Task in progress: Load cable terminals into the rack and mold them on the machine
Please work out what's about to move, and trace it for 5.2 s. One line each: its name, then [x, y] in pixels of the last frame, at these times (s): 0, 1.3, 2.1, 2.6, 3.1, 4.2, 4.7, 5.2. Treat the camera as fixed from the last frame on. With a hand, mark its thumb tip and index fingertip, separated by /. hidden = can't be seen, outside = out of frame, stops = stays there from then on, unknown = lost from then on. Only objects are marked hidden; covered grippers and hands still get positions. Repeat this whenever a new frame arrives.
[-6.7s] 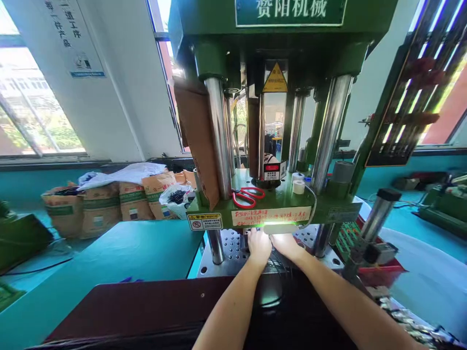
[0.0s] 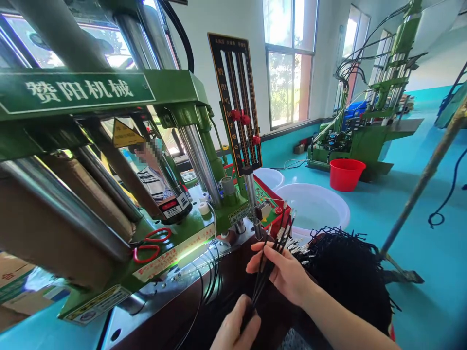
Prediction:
bunch of black cables with terminals: [264, 272] [316, 264] [317, 271] [309, 276] [276, 316] [248, 314] [255, 310] [251, 308]
left hand: [263, 306]/[260, 296] [280, 258]/[280, 263] [255, 266]/[259, 270] [302, 306]/[306, 310] [280, 305]/[292, 321] [255, 296]/[254, 303] [264, 296]/[264, 302] [252, 291]/[253, 297]
right hand: [265, 246]/[254, 248] [314, 244]/[301, 250] [312, 249]/[300, 254] [297, 248]/[287, 259] [254, 283]/[238, 278] [264, 274]/[257, 268] [263, 281]/[255, 268] [266, 277]/[258, 266]

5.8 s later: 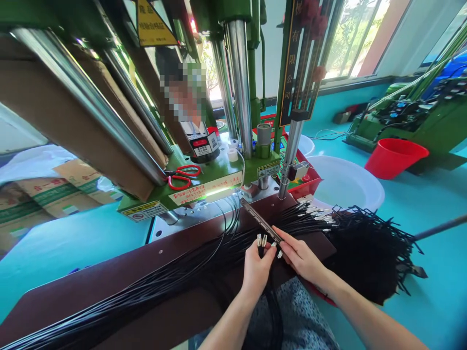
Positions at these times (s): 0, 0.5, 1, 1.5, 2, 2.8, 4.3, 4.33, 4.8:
right hand: [280, 242]/[272, 227] [283, 238]/[274, 228] [279, 245]/[270, 232] [282, 241]/[273, 230] [282, 243]/[272, 232] [284, 243]/[272, 234] stops

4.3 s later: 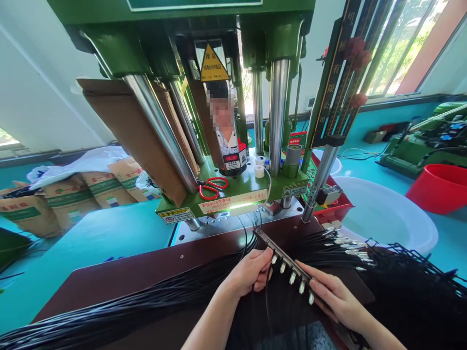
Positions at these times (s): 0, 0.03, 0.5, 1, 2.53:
metal terminal rack bar: [285, 258] [284, 257] [284, 260] hidden [253, 239]
bunch of black cables with terminals: [283, 292] [283, 291] [279, 298] hidden [256, 252]
left hand: [273, 246]/[265, 268] [273, 247]/[264, 268] [273, 246]/[266, 265] [251, 307]/[262, 299] [223, 242]/[227, 237]

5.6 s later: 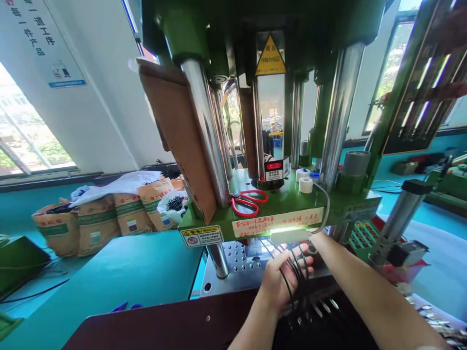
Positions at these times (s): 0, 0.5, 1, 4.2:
metal terminal rack bar: hidden [272, 245] [297, 267] [285, 282]
bunch of black cables with terminals: [293, 272] [295, 294] [120, 299] [178, 285]
bunch of black cables with terminals: [320, 321] [320, 321] [320, 321] [296, 267]
left hand: [287, 247]/[295, 241] [322, 318]/[332, 342] [35, 320]/[39, 329] [257, 243]/[258, 239]

